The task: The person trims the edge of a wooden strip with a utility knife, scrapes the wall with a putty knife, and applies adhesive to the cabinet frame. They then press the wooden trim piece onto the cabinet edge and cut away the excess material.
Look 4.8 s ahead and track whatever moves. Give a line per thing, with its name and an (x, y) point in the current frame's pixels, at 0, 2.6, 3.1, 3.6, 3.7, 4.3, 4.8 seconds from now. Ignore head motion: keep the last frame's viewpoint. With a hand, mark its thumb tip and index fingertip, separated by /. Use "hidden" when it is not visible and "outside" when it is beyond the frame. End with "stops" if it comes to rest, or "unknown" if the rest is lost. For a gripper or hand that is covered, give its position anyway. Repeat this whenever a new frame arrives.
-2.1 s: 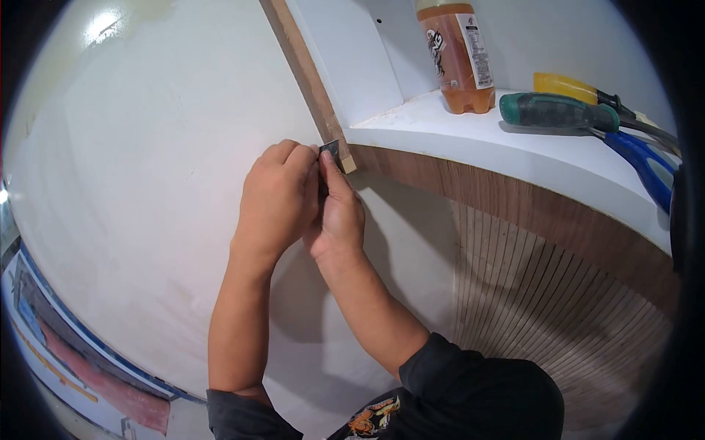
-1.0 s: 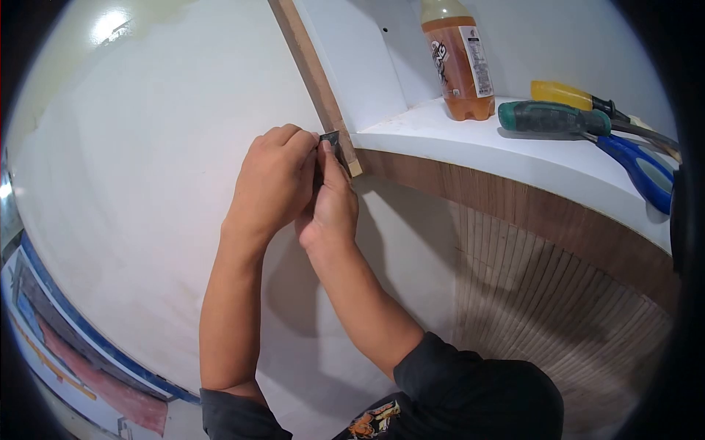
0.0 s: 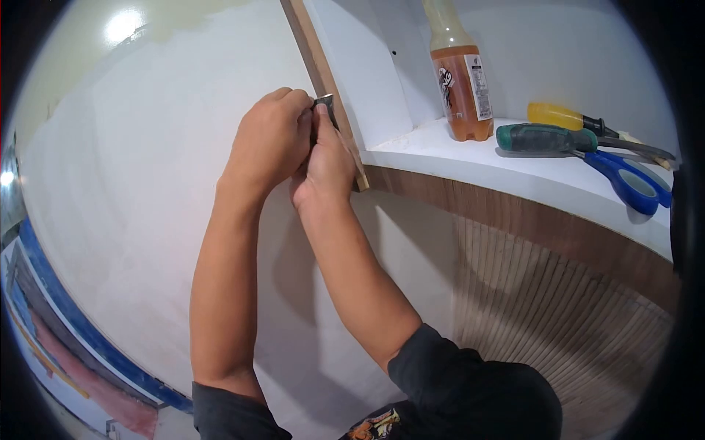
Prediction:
yellow-handled chisel with taped blade: (590, 124) (590, 124) (590, 124) (590, 124) (590, 124) (594, 120) (540, 25)

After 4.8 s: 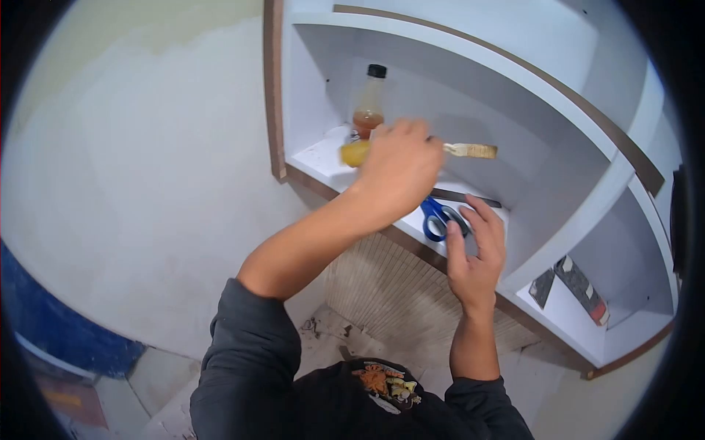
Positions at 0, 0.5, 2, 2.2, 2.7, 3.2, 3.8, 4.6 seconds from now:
yellow-handled chisel with taped blade: (424, 148) (218, 207) (209, 153) (204, 127) (185, 43) outside hidden outside
left hand: (423, 163)/(425, 152) (228, 200)/(219, 200) (227, 132)/(214, 140) (223, 108)/(210, 116) (214, 32)/(197, 44) outside unknown
right hand: (454, 228)/(462, 212) (455, 234)/(458, 216) (471, 246)/(474, 232) (472, 246)/(476, 232) (477, 245)/(479, 232) (474, 244)/(479, 233) (477, 241)/(481, 229) (490, 266)/(491, 272)

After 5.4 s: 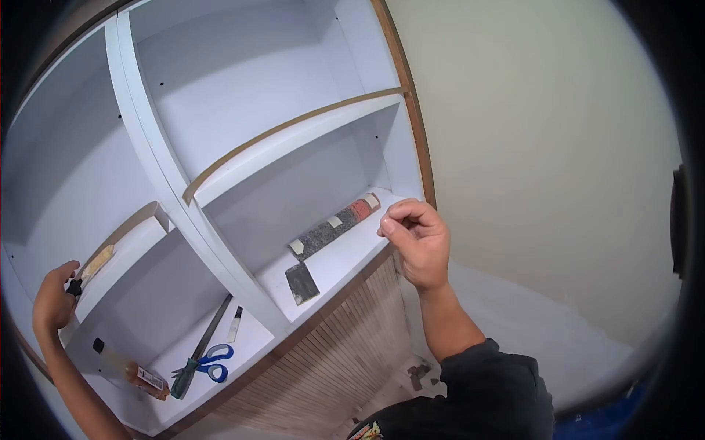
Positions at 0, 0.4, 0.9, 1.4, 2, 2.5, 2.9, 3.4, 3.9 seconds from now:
yellow-handled chisel with taped blade: (77, 284) (85, 269) stops
brown wood veneer strip: (123, 228) (123, 228) (118, 227) (124, 227) (115, 188) (85, 187) (22, 218) hidden outside
narrow brown veneer strip: (289, 123) (289, 123) (289, 123) (271, 121) (327, 110) (316, 114) (245, 148) stops
left hand: (68, 300)/(72, 266) (53, 280)/(53, 264) unknown
right hand: (384, 225)/(386, 219) (349, 234)/(345, 238) (120, 199)/(117, 188) (91, 176)/(93, 159) (246, 139)/(244, 114) (354, 101)/(348, 100) (325, 88)/(316, 88) (35, 128)/(39, 106) unknown

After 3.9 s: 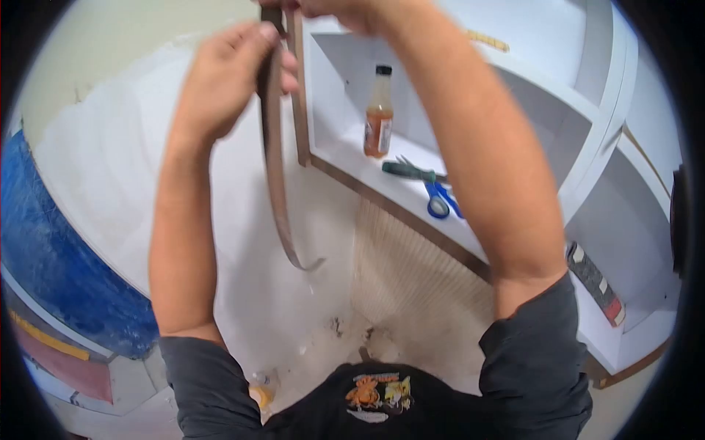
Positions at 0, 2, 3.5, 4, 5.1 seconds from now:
brown wood veneer strip: (273, 143) (299, 28) (304, 60) (302, 39) (340, 39)
left hand: (275, 24)/(289, 41) (301, 60)/(293, 47) (309, 161)/(307, 165) (307, 162)/(305, 165) (307, 168)/(305, 163)
right hand: outside/(264, 2) outside outside outside outside

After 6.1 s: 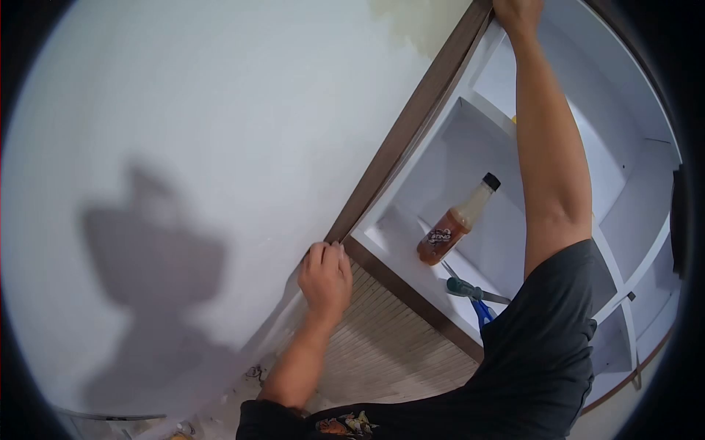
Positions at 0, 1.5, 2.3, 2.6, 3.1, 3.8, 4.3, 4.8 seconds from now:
brown wood veneer strip: (413, 119) (465, 53) (451, 94) (443, 94) (445, 91) (452, 78) (457, 75) (456, 73)
left hand: (341, 250)/(339, 243) (459, 80)/(447, 83) (474, 52)/(467, 41) (470, 49)/(463, 33) (473, 54)/(466, 38) (475, 49)/(467, 33) (470, 58)/(469, 30) (462, 60)/(461, 30)

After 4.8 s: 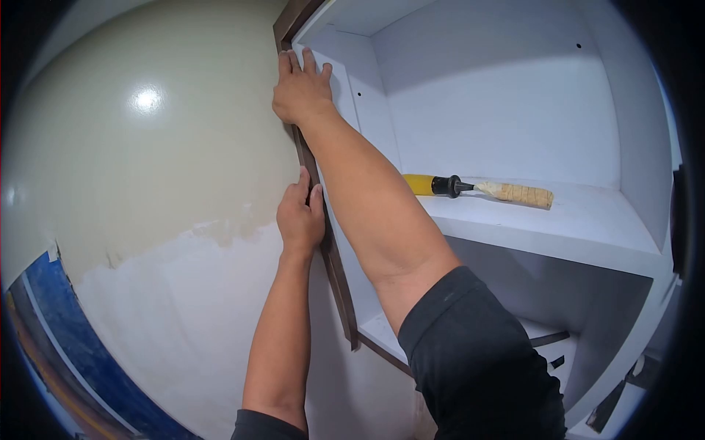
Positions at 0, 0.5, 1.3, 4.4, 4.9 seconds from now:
brown wood veneer strip: (322, 200) (322, 203) (322, 212) (319, 277) (324, 259)
left hand: (318, 189)/(306, 171) (319, 196)/(304, 170) (318, 196)/(305, 170) (348, 342)/(344, 344) (350, 342)/(346, 344)
right hand: (287, 90)/(287, 55) (283, 87)/(285, 51) (270, 82)/(281, 55) (292, 168)/(281, 113) (306, 149)/(296, 100)

